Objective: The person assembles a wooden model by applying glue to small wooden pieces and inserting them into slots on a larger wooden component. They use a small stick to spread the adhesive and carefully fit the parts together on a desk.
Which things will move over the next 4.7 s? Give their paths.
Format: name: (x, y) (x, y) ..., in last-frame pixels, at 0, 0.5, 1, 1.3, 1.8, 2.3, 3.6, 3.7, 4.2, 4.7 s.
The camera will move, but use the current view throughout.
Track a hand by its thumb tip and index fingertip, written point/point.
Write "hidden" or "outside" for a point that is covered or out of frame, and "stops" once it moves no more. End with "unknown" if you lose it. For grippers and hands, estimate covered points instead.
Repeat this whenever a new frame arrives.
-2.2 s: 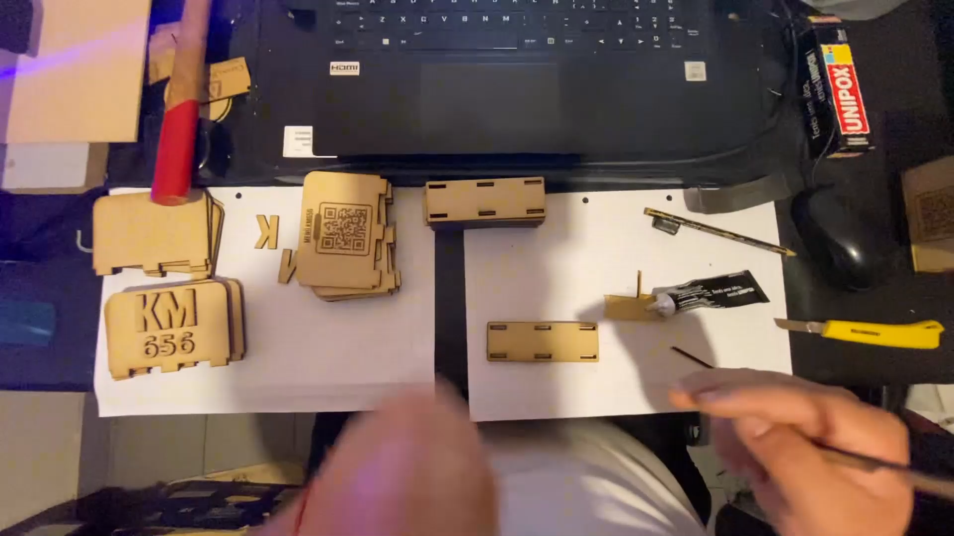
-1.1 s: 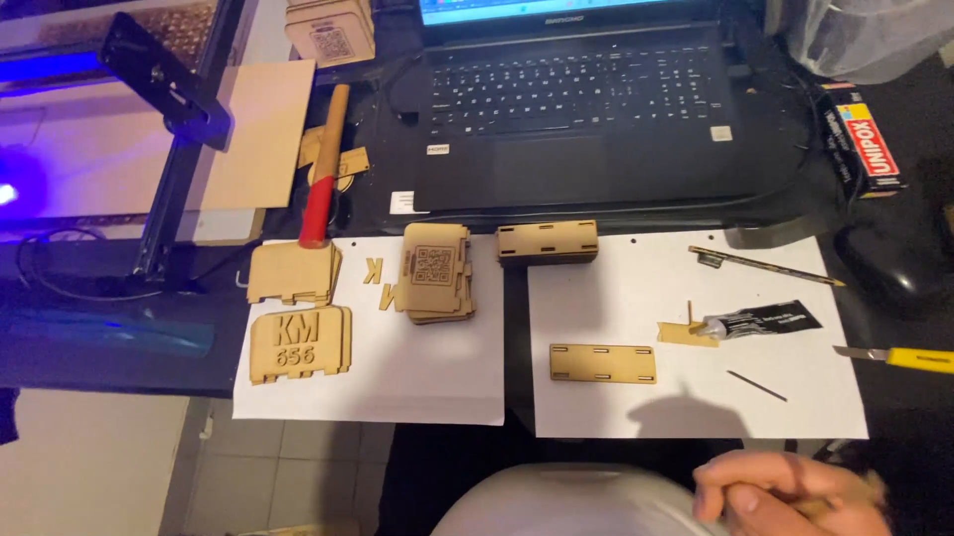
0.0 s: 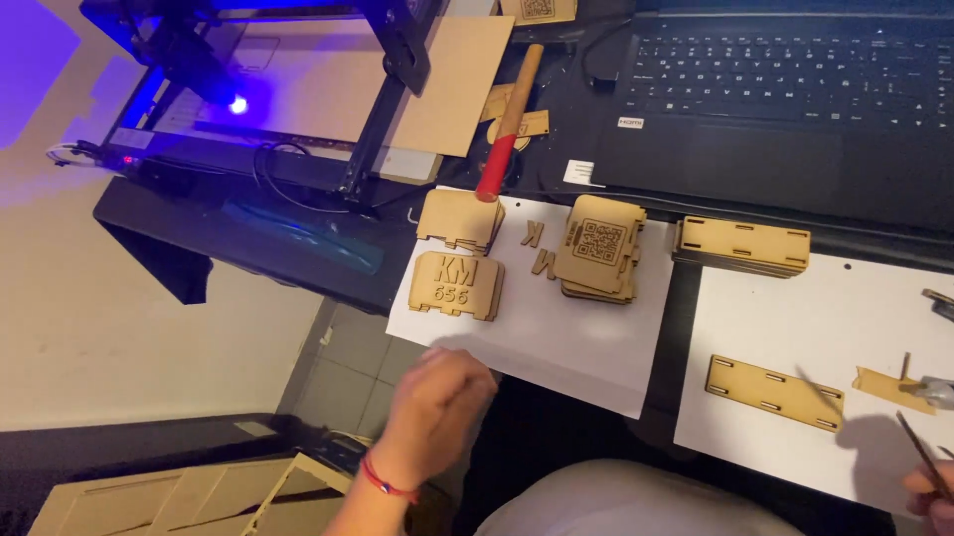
wooden panel with KM 656 lettering: (453, 284) (477, 284) (433, 262) (519, 321) (683, 334) (687, 345) stops
long notched wooden strip: hidden (936, 519) outside outside outside outside outside outside outside (900, 327)
left hand: (484, 376)/(486, 391) (458, 316)/(483, 254) (433, 310)/(439, 225) (533, 392)/(520, 285) (705, 366)/(681, 308) (698, 356)/(687, 324) (695, 362)/(690, 331) stops

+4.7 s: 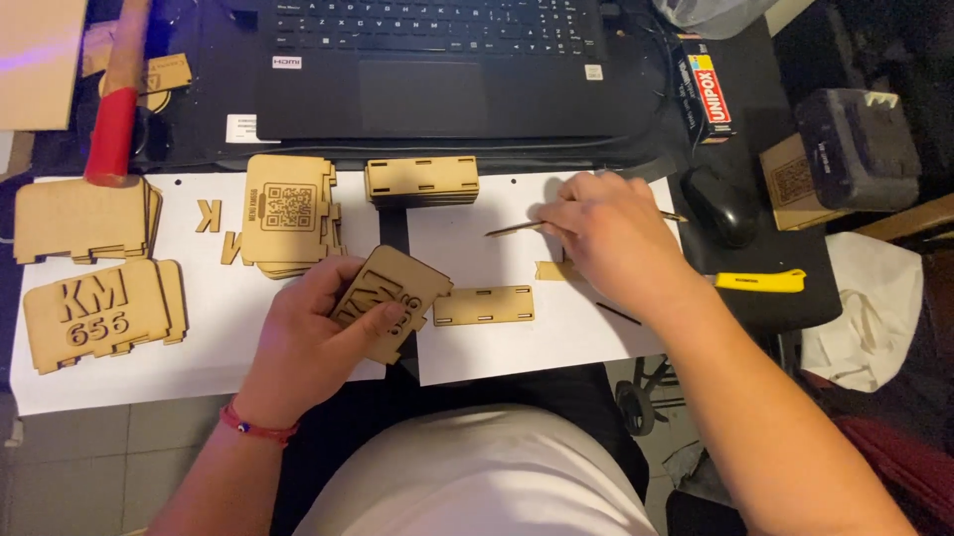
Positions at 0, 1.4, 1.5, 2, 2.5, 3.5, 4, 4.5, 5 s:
thin wooden applicator stick: (619, 314) (589, 287) (588, 288) (585, 288) (588, 285) (577, 290) stops
right hand: (560, 230)/(536, 220) (601, 297)/(597, 290) (600, 297)/(596, 289) (603, 299)/(597, 296) (607, 289)/(604, 293) (589, 299)/(585, 294) (581, 306)/(586, 295) (592, 296)/(589, 291) (594, 297)/(585, 287)

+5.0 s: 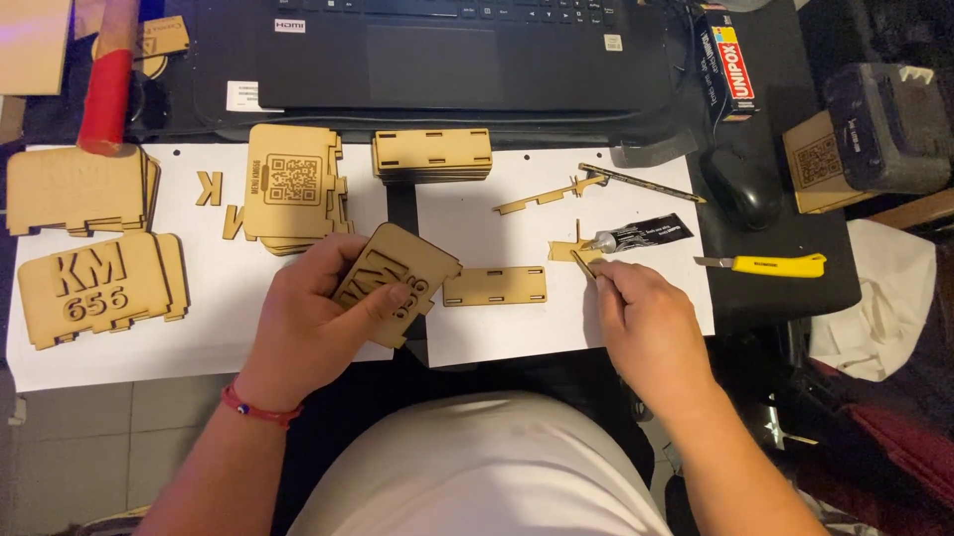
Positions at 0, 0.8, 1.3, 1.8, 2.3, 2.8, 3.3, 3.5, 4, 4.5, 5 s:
wooden panel with KM 656 lettering: (395, 283) (471, 299) (548, 323) (558, 332) (559, 337) (561, 340) (564, 340) (565, 341) (559, 327) stops
thin wooden applicator stick: (587, 270) (641, 274) (670, 321) (664, 324) (672, 314) (661, 332) (667, 338) (672, 325) (645, 360) (626, 372) (628, 366)
left hand: (400, 285)/(388, 262) (451, 282)/(467, 267) (529, 320)/(544, 291) (534, 328)/(549, 301) (538, 331)/(555, 302) (542, 335)/(557, 310) (544, 338)/(558, 313) (543, 339)/(558, 311) (537, 324)/(551, 298) stops
right hand: (607, 279)/(597, 269) (654, 278)/(622, 276) (704, 334)/(686, 323) (700, 339)/(686, 329) (709, 334)/(696, 322) (701, 347)/(687, 335) (704, 349)/(689, 340) (708, 340)/(692, 331) (679, 372)/(663, 364) (658, 381)/(642, 370) (658, 383)/(648, 372)

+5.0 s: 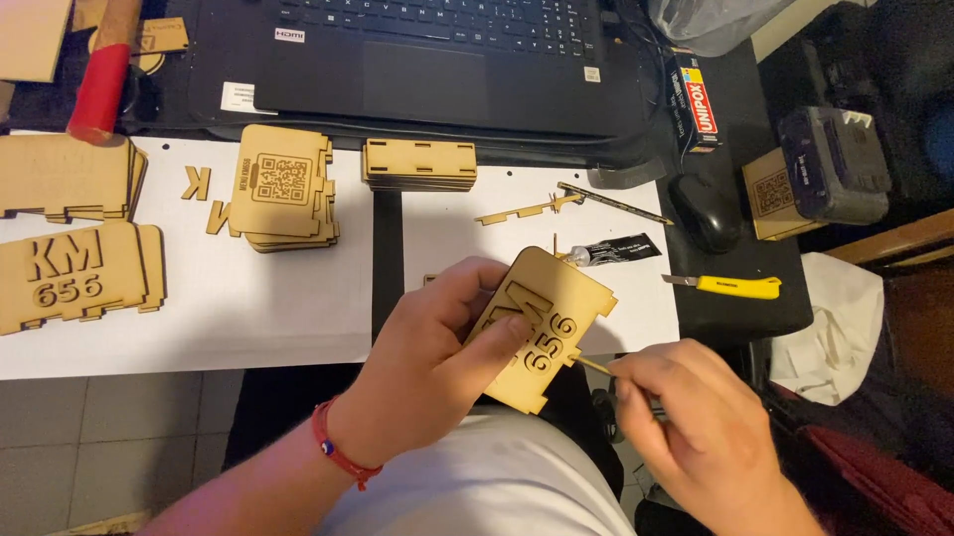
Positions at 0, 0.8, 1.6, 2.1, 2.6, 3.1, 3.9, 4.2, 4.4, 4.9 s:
thin wooden applicator stick: (599, 368) (602, 363) (609, 360) (580, 405) (573, 404) (556, 410) (571, 395) (568, 397) (569, 396) (555, 407)
left hand: (521, 324)/(532, 303) (524, 325)/(535, 306) (521, 322)/(531, 306) (520, 312)/(528, 294) (527, 312)/(531, 301) (518, 310)/(529, 294) stops
right hand: (626, 384)/(617, 374) (632, 383)/(622, 371) (642, 377)/(630, 368) (610, 418)/(597, 406) (596, 417)/(582, 406) (590, 429)/(577, 410) (604, 420)/(588, 388) (591, 418)/(577, 392) (591, 414)/(583, 399) (576, 422)/(575, 402)

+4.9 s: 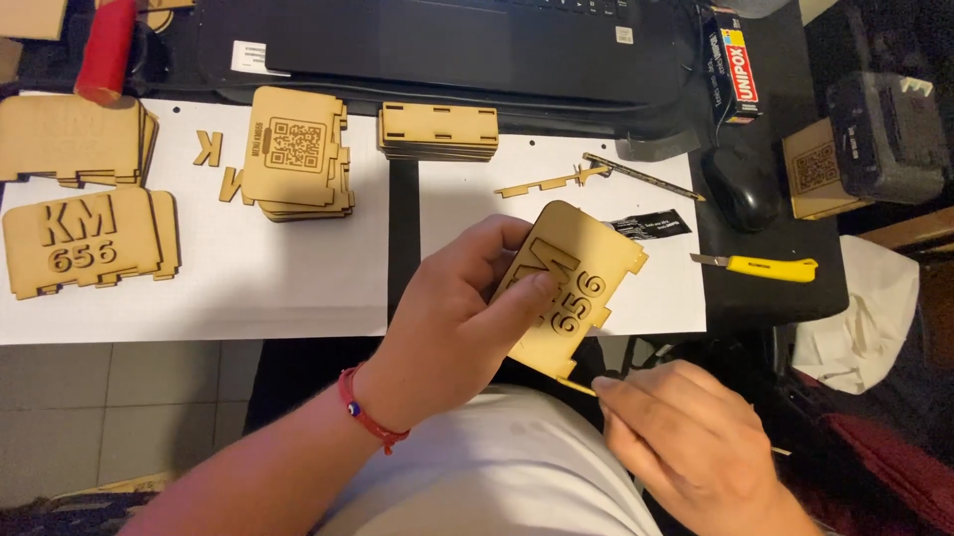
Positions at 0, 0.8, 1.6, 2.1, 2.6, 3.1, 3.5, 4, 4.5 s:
wooden panel with KM 656 lettering: (568, 287) (569, 287) (563, 284) (565, 284) (561, 282) (468, 257) (440, 245) (434, 243) (472, 255)
thin wooden applicator stick: (580, 387) (597, 368) (650, 349) (666, 358) (645, 316) (628, 282) (598, 261) (586, 252) (603, 252)
left hand: (546, 279)/(554, 263) (548, 276)/(557, 261) (545, 271)/(555, 256) (545, 270)/(555, 262) (546, 267)/(554, 258) (438, 272)/(458, 264) (392, 267)/(422, 249) (398, 259)/(418, 244) (438, 268)/(459, 255)
right hand: (602, 403)/(601, 382) (620, 387)/(616, 370) (668, 360)/(659, 358) (679, 369)/(673, 364) (767, 304)/(761, 300) (646, 309)/(640, 295) (613, 282)/(607, 273) (601, 276)/(590, 267) (621, 262)/(596, 274)

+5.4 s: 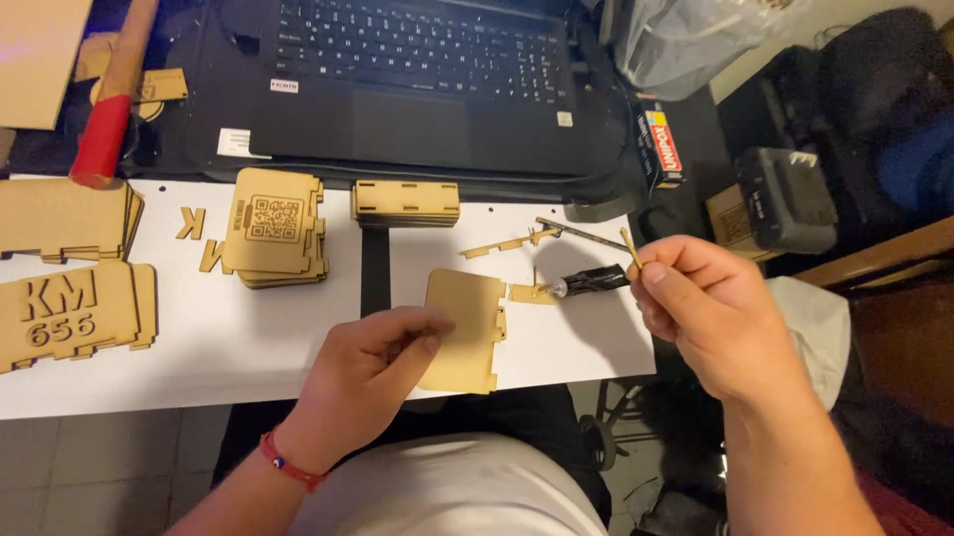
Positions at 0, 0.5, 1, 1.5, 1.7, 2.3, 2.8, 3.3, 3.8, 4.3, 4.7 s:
wooden panel with KM 656 lettering: (461, 331) (477, 354) (484, 368) (487, 372) (486, 371) (484, 372) (484, 374) (488, 376) stops
thin wooden applicator stick: (634, 253) (597, 329) (572, 348) (574, 349) (577, 342) (573, 350) (578, 351) (575, 362) (584, 362) (572, 376) (580, 354)
left hand: (429, 341)/(450, 330) (429, 358)/(458, 352) (424, 375)/(459, 371) (428, 379)/(461, 375) (427, 379)/(462, 372) (427, 378)/(457, 374) (427, 381)/(457, 378) stops
right hand: (647, 268)/(637, 282) (627, 342)/(624, 343) (596, 360)/(595, 354) (598, 360)/(596, 355) (605, 354)/(603, 350) (600, 360)/(599, 351) (604, 367)/(597, 360) (600, 378)/(594, 364) (609, 383)/(603, 370) (602, 387)/(597, 379) (607, 371)/(601, 361)

